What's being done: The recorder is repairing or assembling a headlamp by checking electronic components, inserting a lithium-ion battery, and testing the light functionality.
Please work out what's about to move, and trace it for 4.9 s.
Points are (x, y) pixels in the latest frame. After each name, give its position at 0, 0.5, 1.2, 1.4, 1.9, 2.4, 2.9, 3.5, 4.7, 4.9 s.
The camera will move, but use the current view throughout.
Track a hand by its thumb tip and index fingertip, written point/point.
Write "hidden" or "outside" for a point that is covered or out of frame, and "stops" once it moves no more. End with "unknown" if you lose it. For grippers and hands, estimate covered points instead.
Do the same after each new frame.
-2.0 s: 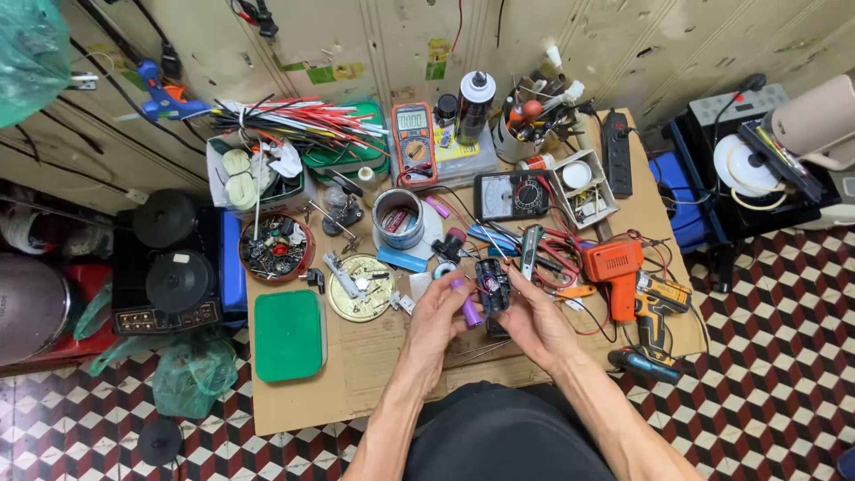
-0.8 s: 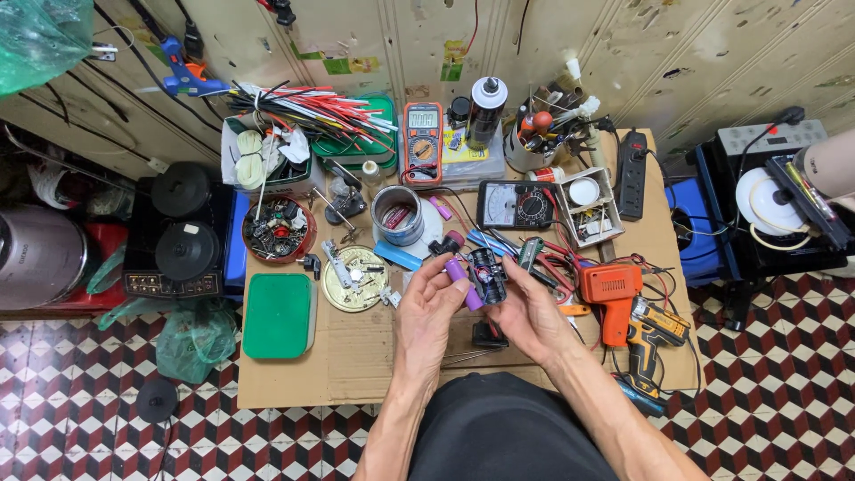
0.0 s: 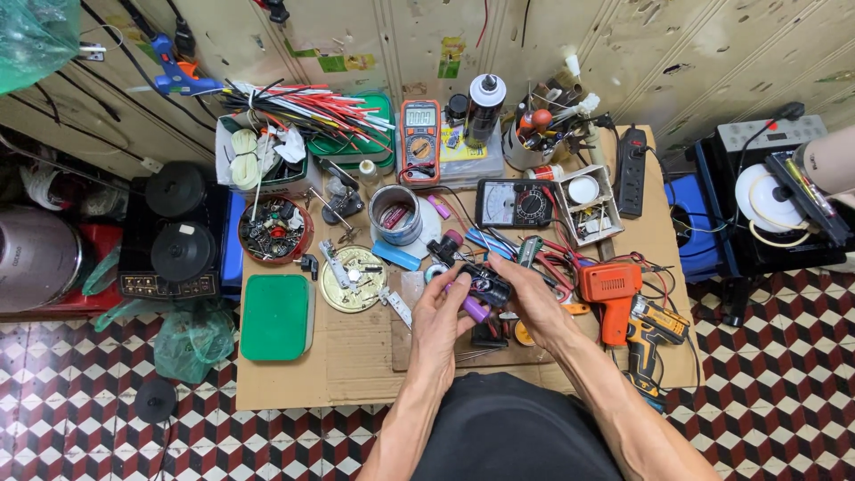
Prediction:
purple lithium-ion battery: (472, 307) (443, 286) (437, 300) (442, 301) (443, 316) (442, 315) (429, 326) (445, 317) stops
black headlamp battery holder with circuit board: (486, 283) (441, 258) (415, 275) (413, 285) (410, 310) (399, 318) (401, 319) (415, 314) (432, 318) (431, 319)
left hand: (464, 277)/(465, 267) (421, 270)/(423, 263) (392, 294)/(399, 290) (395, 304)/(400, 299) (389, 302)/(412, 285) (376, 307)/(406, 291) (381, 305)/(406, 292) (397, 309)/(409, 291) (420, 321)/(428, 313) (419, 322)/(426, 315)
right hand: (496, 258)/(480, 272) (467, 285)/(473, 273) (449, 276)/(445, 266) (441, 278)/(438, 268) (429, 289)/(427, 283) (418, 312)/(420, 305) (423, 303)/(420, 279) (434, 308)/(443, 284) (440, 309)/(446, 296) (439, 307)/(448, 292)

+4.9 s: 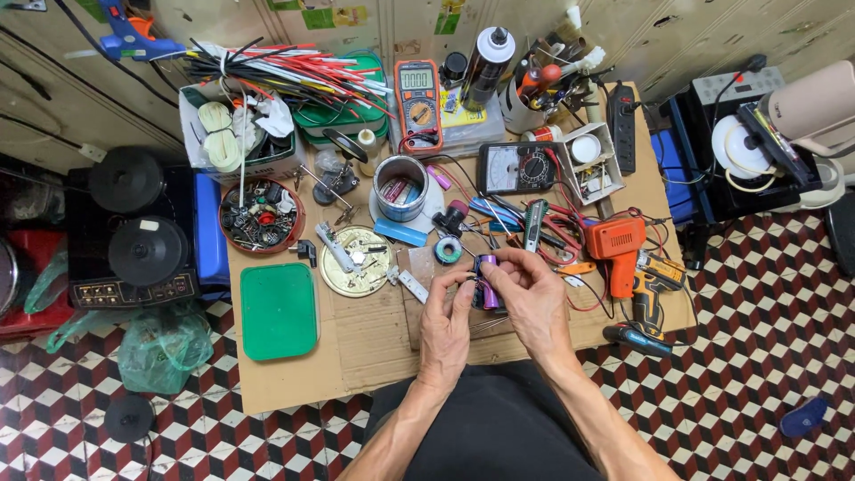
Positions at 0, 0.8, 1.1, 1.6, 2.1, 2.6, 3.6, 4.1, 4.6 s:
left hand: (469, 287)/(472, 280) (471, 287)/(470, 273) (464, 282)/(470, 265) (477, 293)/(473, 263) (471, 287)/(466, 259) (475, 285)/(461, 263) (484, 291)/(449, 255) (475, 292)/(452, 260) (474, 290)/(458, 261)
right hand: (487, 269)/(491, 254) (493, 269)/(488, 262) (494, 266)/(498, 269) (498, 270)/(501, 270) (506, 275)/(505, 270) (500, 275)/(501, 270) (506, 288)/(503, 276) (499, 296)/(503, 282) (504, 298)/(504, 278)

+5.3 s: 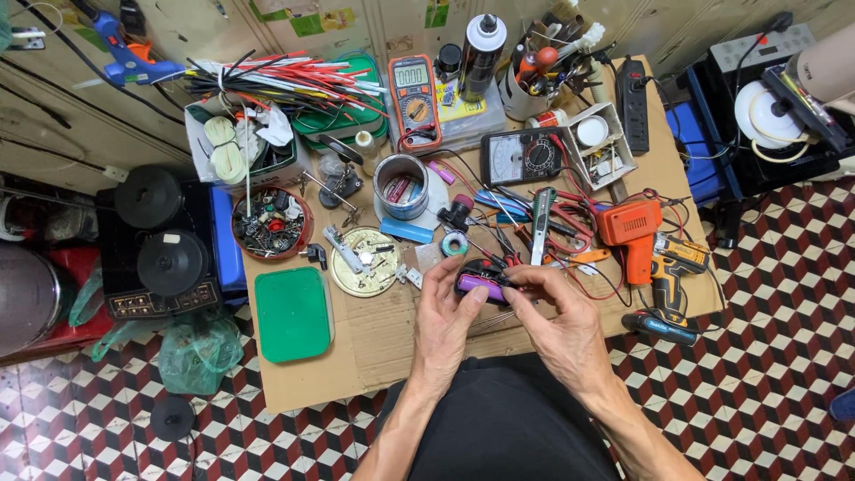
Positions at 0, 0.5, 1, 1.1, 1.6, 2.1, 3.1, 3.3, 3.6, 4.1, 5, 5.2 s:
purple lithium-ion battery: (482, 286) (489, 280) (485, 288) (487, 288) (496, 288) (498, 292) (488, 289) (487, 289) (490, 294) (482, 285) (487, 292) (492, 297)
left hand: (481, 292)/(460, 257) (477, 292)/(470, 262) (477, 295)/(473, 273) (478, 296)/(471, 273) (479, 300)/(475, 271) (475, 296)/(475, 270) (470, 292)/(471, 264) (474, 295)/(475, 264) (476, 301)/(475, 265) (478, 302)/(471, 265) (471, 295)/(475, 272) (483, 300)/(481, 270)
right hand: (510, 297)/(512, 279) (509, 301)/(512, 277) (504, 308)/(504, 286) (503, 307)/(506, 284) (515, 302)/(515, 285) (517, 307)/(512, 292) (501, 314)/(509, 281) (496, 311)/(491, 275) (502, 308)/(497, 277) (498, 302)/(493, 270) (505, 316)/(513, 282) (517, 305)/(526, 267)

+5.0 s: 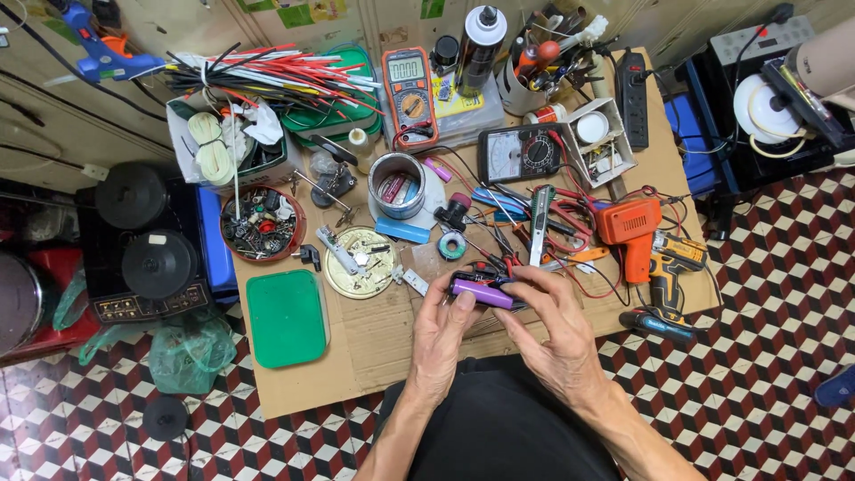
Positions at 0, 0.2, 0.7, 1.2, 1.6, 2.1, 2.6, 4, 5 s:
left hand: (466, 297)/(470, 273) (478, 303)/(476, 271) (465, 301)/(472, 269) (465, 292)/(475, 267) (477, 297)/(477, 267) (462, 284)/(468, 267) (456, 279)/(467, 268) (468, 287)/(468, 259) (466, 293)/(465, 270)
right hand: (501, 318)/(509, 284) (513, 307)/(522, 268) (513, 310)/(507, 290) (512, 304)/(509, 280) (516, 305)/(507, 279) (534, 283)/(521, 266) (518, 288)/(507, 272) (504, 318)/(508, 279) (511, 302)/(515, 262)

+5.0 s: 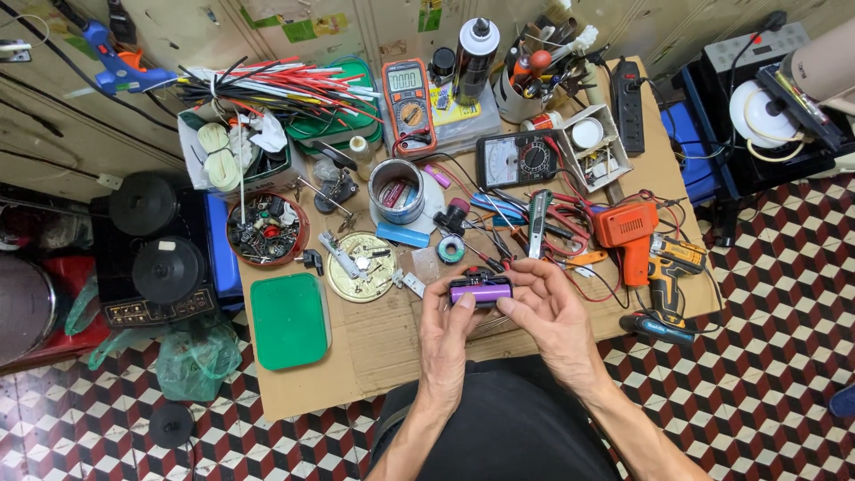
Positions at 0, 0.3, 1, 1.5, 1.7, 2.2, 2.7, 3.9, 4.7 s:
purple lithium-ion battery: (481, 293) (476, 298) (479, 296) (484, 296) (489, 298) (489, 302) stops
black headlamp battery holder with circuit board: (480, 281) (477, 283) (481, 284) (485, 285) (487, 286) (486, 290) stops
left hand: (464, 296)/(463, 274) (460, 298)/(461, 274) (462, 294)/(471, 281) (479, 301)/(470, 278) (488, 305)/(471, 279) (499, 312)/(476, 285) (495, 309)/(474, 282) stops
right hand: (508, 304)/(512, 266) (501, 314)/(502, 281) (497, 308)/(503, 281) (508, 304)/(507, 283) (511, 308)/(513, 282) (515, 299)/(514, 286) (518, 300)/(517, 289) (520, 296)/(516, 290) (511, 306)/(510, 295)

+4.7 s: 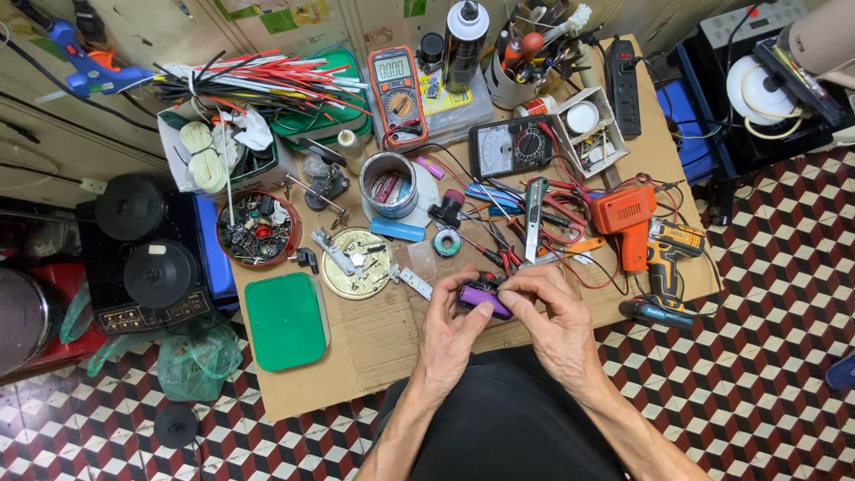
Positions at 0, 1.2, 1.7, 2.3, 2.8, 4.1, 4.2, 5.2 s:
purple lithium-ion battery: (486, 302) (478, 295) (468, 285) (486, 292) (491, 297) (488, 304) stops
black headlamp battery holder with circuit board: (485, 289) (478, 283) (466, 275) (476, 291) (482, 297) stops
left hand: (486, 307)/(473, 275) (478, 301)/(464, 279) (462, 294)/(452, 278) (464, 305)/(454, 284) (467, 306)/(464, 290) (457, 328)/(463, 296) (459, 333)/(464, 295) (466, 300)/(471, 282)
right hand: (505, 301)/(504, 290) (503, 286)/(497, 272) (480, 290)/(466, 279) (491, 283)/(481, 277) (490, 289)/(490, 277) (489, 297)/(488, 283) stops

